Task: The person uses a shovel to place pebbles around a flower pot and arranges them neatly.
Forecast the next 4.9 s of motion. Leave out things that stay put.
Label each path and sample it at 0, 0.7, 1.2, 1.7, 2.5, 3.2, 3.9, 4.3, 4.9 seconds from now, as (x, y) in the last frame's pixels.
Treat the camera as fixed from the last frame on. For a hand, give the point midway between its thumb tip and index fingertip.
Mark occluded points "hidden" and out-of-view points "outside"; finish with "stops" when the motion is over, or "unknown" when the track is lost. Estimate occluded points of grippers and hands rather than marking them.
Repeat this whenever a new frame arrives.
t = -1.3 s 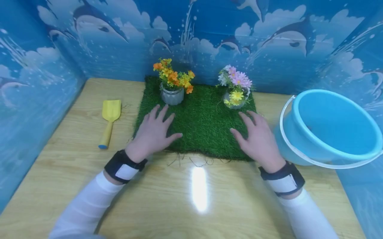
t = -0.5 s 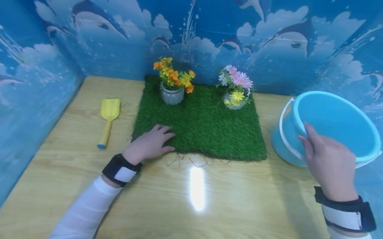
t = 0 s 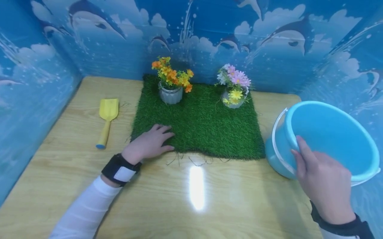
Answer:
light blue plastic bucket: (324, 143) (309, 159) (272, 165) (223, 168) (195, 162) stops
yellow toy shovel: (108, 119) (108, 119) (108, 119) (108, 119) (108, 119) hidden hidden (118, 107) (115, 108)
small gray-beige oval pebble: hidden hidden (253, 171) (216, 170) (194, 163) stops
large pale gray pebble: hidden hidden hidden (207, 193) (189, 188) stops
glossy gray oblong pebble: hidden (292, 168) (259, 164) (219, 159) (195, 152) stops
dark brown oblong pebble: hidden (282, 153) (246, 154) (204, 155) (181, 152) stops
left hand: (173, 141) (173, 141) (173, 141) (174, 140) (169, 136) (126, 99) (120, 100) (118, 104) (119, 90)
right hand: (295, 145) (279, 176) (256, 205) (222, 218) (201, 208) stops

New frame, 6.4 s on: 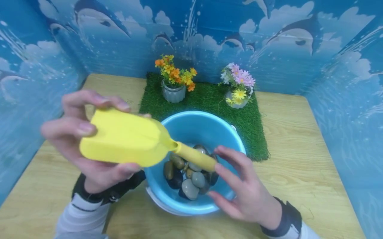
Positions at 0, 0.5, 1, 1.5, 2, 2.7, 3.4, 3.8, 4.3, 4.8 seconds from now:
yellow toy shovel: (144, 141) (177, 175) (176, 180) (176, 177) (175, 174) (171, 174) (194, 143) (194, 138) (199, 136) (200, 144)
left hand: (110, 154) (147, 195) (140, 205) (135, 177) (156, 164) (154, 159) (148, 163) stops
right hand: (210, 181) (211, 183) (212, 179) (212, 179) (211, 178) (208, 177) (233, 147) (229, 141) (231, 128) (222, 131)

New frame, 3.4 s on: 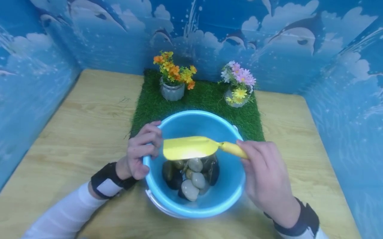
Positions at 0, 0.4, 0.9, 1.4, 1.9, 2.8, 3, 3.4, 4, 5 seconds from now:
yellow toy shovel: (202, 147) (203, 141) (206, 139) (206, 147) (195, 173) (197, 165) (199, 151) (208, 105) (192, 101) (191, 103)
small gray-beige oval pebble: (195, 165) (195, 165) (195, 165) (195, 165) (187, 193) (182, 183) (182, 164) (189, 106) (178, 97) (171, 103)
right hand: (238, 149) (234, 143) (234, 129) (225, 131) (212, 151) (216, 145) (223, 132) (234, 99) (209, 101) (210, 107)

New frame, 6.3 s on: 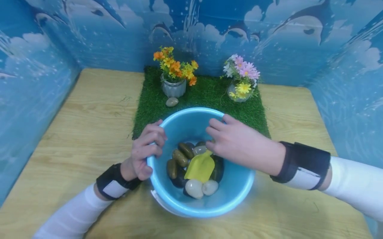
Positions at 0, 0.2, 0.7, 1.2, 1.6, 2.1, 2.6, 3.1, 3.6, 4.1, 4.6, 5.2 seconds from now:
yellow toy shovel: (201, 166) (202, 172) (196, 170) (208, 146) (218, 101) (211, 98) (201, 97) (209, 96) (220, 89) (205, 135) (206, 145) (199, 163)
large pale gray pebble: (194, 189) (195, 188) (187, 183) (195, 157) (200, 102) (198, 95) (190, 95) stops
glossy gray oblong pebble: (200, 150) (200, 150) (200, 150) (200, 150) (200, 150) (200, 150) (200, 150) (200, 150) (200, 150) (200, 150) (204, 158) (197, 189)
right hand: (215, 146) (213, 152) (214, 151) (233, 131) (247, 100) (230, 100) (215, 98) (227, 96) (251, 84) (222, 120) (221, 127) (213, 144)

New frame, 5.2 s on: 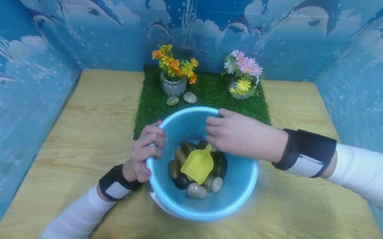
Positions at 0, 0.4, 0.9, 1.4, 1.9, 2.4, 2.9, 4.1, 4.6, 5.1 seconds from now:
yellow toy shovel: (199, 164) (201, 176) (198, 166) (207, 98) (192, 98) (180, 101) (177, 98) (199, 129) (199, 138) (202, 144)
glossy gray oblong pebble: (196, 191) (195, 192) (180, 181) (184, 99) (174, 96) (165, 98) hidden (160, 100) stops
right hand: (213, 144) (209, 154) (217, 141) (232, 91) (209, 97) (194, 102) (197, 100) (224, 114) (224, 125) (226, 136)

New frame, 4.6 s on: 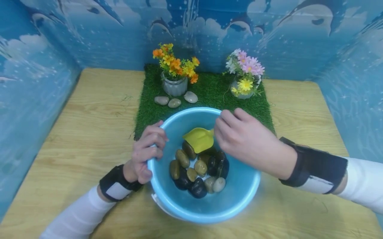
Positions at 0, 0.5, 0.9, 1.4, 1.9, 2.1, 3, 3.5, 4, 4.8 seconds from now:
yellow toy shovel: (201, 139) (203, 145) (197, 149) (189, 167) (198, 171) (200, 169) (214, 91) (210, 89) (206, 82) (216, 89)
dark brown oblong pebble: (189, 150) (189, 150) (183, 157) (174, 178) (179, 187) (180, 184) (193, 89) (195, 87) hidden hidden
right hand: (226, 126) (228, 137) (219, 143) (210, 156) (221, 153) (226, 149) (238, 92) (229, 91) (223, 84) (244, 91)

